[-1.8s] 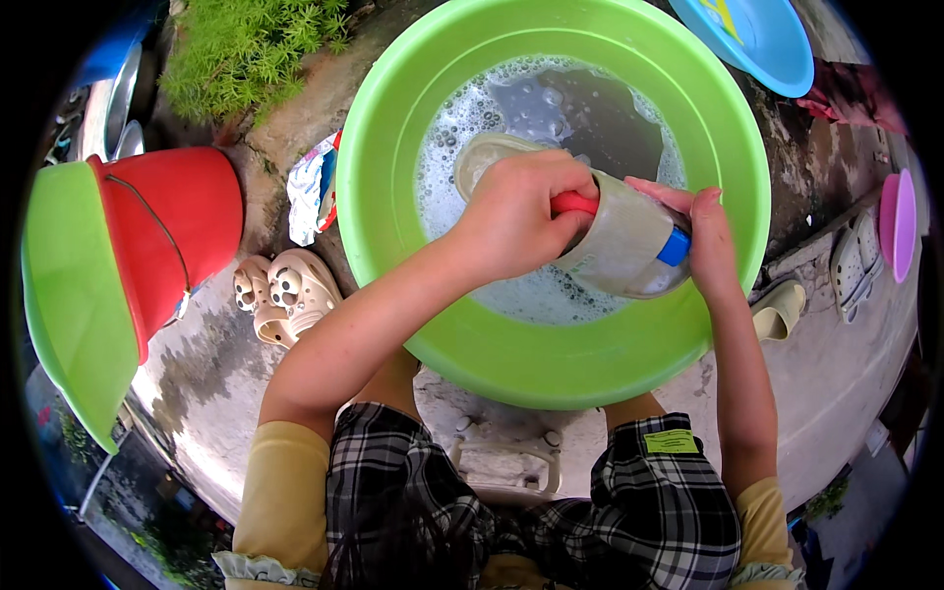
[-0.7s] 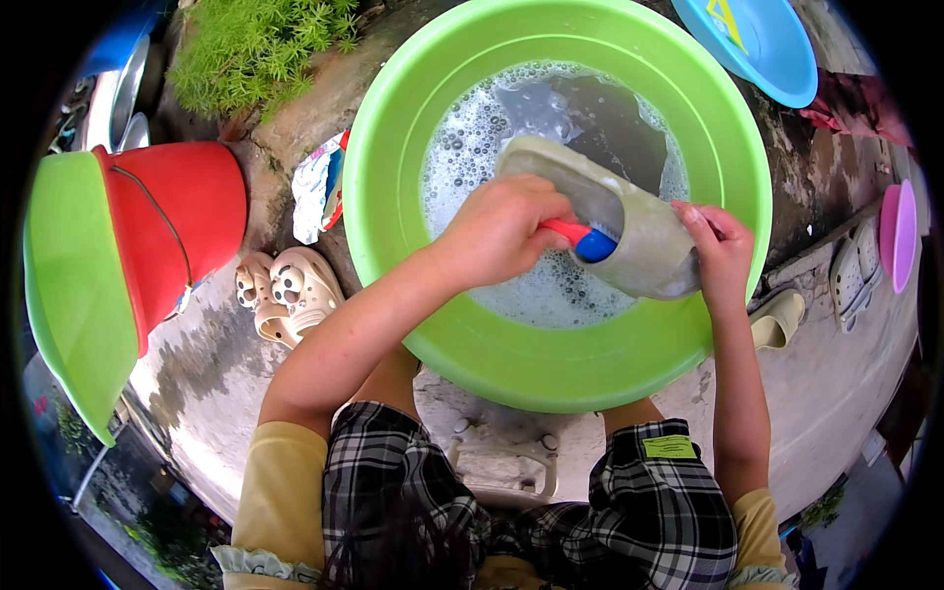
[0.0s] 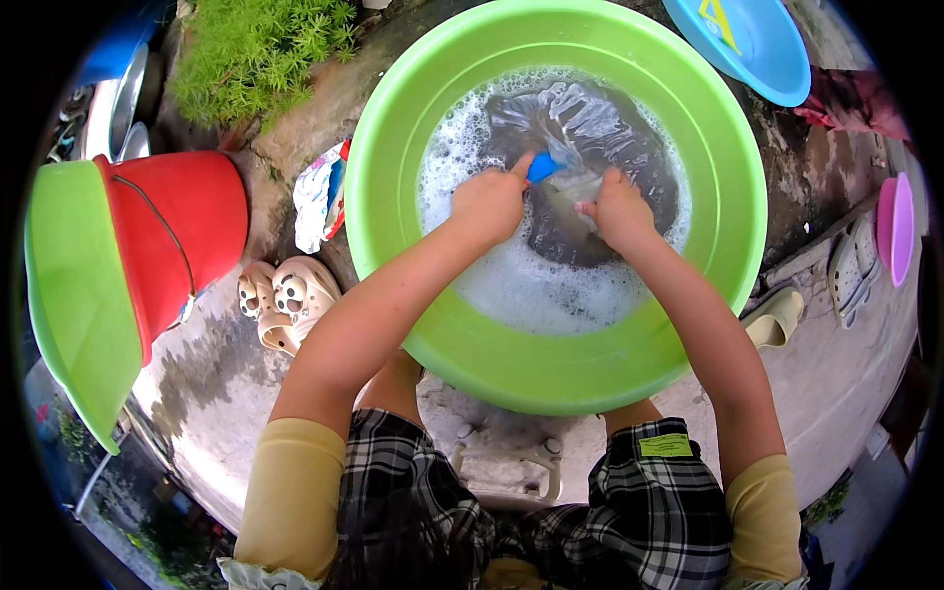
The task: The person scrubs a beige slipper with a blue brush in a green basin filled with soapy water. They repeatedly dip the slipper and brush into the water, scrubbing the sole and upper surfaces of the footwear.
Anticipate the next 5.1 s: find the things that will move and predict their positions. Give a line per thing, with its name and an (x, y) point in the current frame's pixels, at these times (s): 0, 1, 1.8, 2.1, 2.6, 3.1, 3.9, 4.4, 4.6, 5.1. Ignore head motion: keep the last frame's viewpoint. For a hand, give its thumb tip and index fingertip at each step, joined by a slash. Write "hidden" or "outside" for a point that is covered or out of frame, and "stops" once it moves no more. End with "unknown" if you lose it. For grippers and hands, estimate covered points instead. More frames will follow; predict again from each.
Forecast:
beige slide slipper: (578, 199) (579, 200) (619, 152) (605, 137) (602, 189) (594, 219) (651, 133) (649, 149) (648, 148) (649, 177)
blue and red scrub brush: (534, 171) (528, 165) (488, 129) (616, 187) (587, 150) (523, 146) (571, 166) (518, 122) (527, 148) (576, 164)
left hand: (516, 187)/(528, 158) (547, 172)/(540, 181) (497, 171)/(480, 132) (592, 198)/(596, 155) (575, 170)/(575, 133) (524, 168)/(512, 141) (562, 177)/(551, 143) (522, 146)/(511, 103) (530, 149)/(530, 133) (553, 183)/(564, 135)
right hand: (581, 205)/(612, 176) (568, 204)/(581, 187) (612, 204)/(638, 166) (606, 213)/(626, 185) (609, 221)/(622, 205) (598, 202)/(613, 191) (625, 169)/(641, 152) (645, 167)/(651, 152) (645, 170)/(647, 151) (661, 170)/(632, 166)

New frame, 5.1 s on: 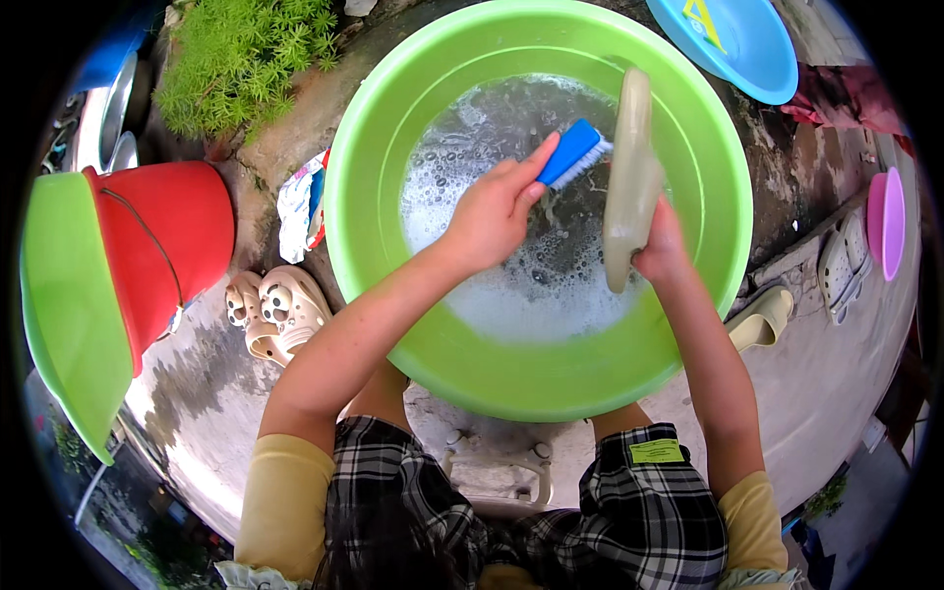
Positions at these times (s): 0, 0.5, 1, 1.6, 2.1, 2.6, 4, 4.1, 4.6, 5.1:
beige slide slipper: (630, 180) (604, 206) (582, 181) (570, 170) (593, 184) (586, 211) (597, 185) (596, 188) (603, 199) (602, 191)
blue and red scrub brush: (555, 170) (563, 163) (474, 119) (570, 201) (503, 137) (506, 148) (514, 138) (527, 150) (557, 193) (472, 165)
left hand: (531, 190)/(542, 141) (542, 178)/(549, 139) (477, 148)/(471, 114) (546, 220)/(565, 178) (510, 152)/(502, 134) (498, 170)/(505, 145) (482, 144)/(515, 133) (488, 155)/(525, 143) (514, 196)/(534, 204) (464, 183)/(451, 175)
right hand: (642, 172)/(613, 170) (616, 181)/(593, 194) (591, 220)/(625, 191) (573, 230)/(618, 189) (600, 239)/(612, 186) (596, 210)/(598, 199) (623, 231)/(630, 172) (628, 231)/(635, 171) (589, 187)/(605, 129) (602, 176)/(606, 174)

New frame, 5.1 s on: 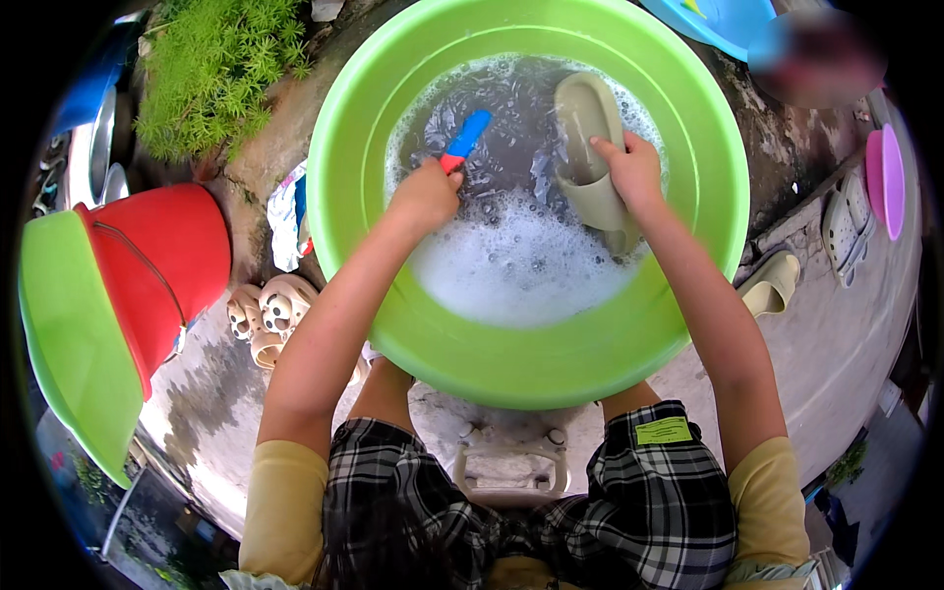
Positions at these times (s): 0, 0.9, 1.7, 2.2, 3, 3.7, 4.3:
beige slide slipper: (593, 165) (603, 130) (577, 198) (588, 218) (582, 195) (595, 198) (598, 176)
blue and red scrub brush: (457, 152) (456, 118) (466, 129) (471, 106) (566, 144) (581, 149) (593, 167)
left hand: (451, 170)/(438, 164) (500, 156)/(475, 150) (454, 150)/(445, 135) (464, 152)/(457, 109) (546, 168)/(545, 122) (559, 176)/(582, 136) (555, 197)/(565, 149)
right hand: (591, 150)/(595, 148) (694, 141)/(680, 117) (578, 189)/(578, 168) (579, 184)/(584, 178) (575, 183)/(578, 168) (608, 170)/(611, 150) (614, 151)/(623, 135)

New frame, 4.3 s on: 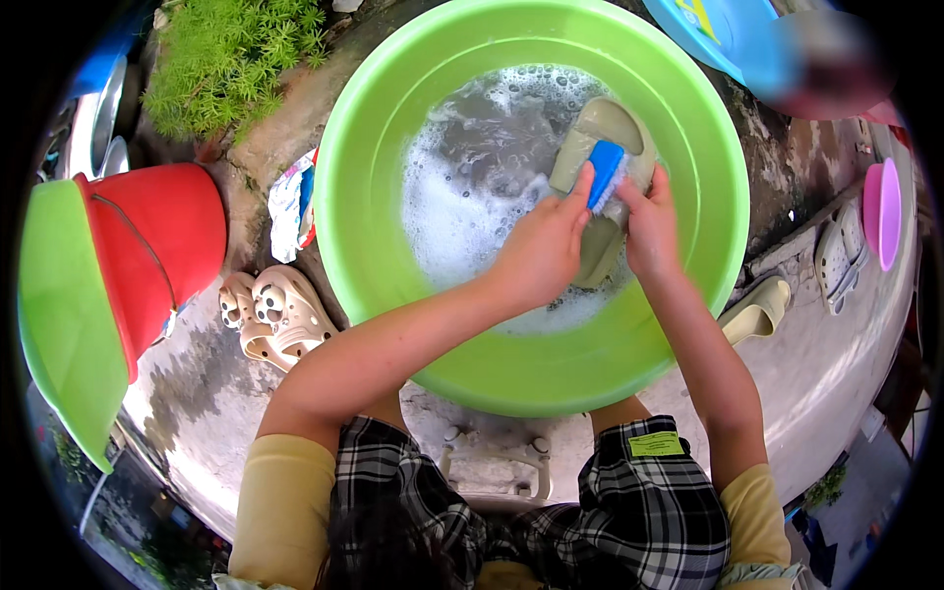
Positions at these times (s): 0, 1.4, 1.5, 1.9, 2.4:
beige slide slipper: (602, 192) (618, 136) (596, 141) (571, 210) (623, 175)
blue and red scrub brush: (599, 183) (517, 151) (499, 134) (581, 161) (575, 192)
left hand: (558, 210)/(572, 163) (549, 154)/(551, 157) (548, 153)/(537, 138) (569, 180)/(567, 142) (553, 213)/(546, 165)
right hand: (620, 169)/(629, 154) (624, 159)/(663, 120) (618, 167)/(668, 127) (596, 192)/(587, 179) (648, 175)/(640, 169)

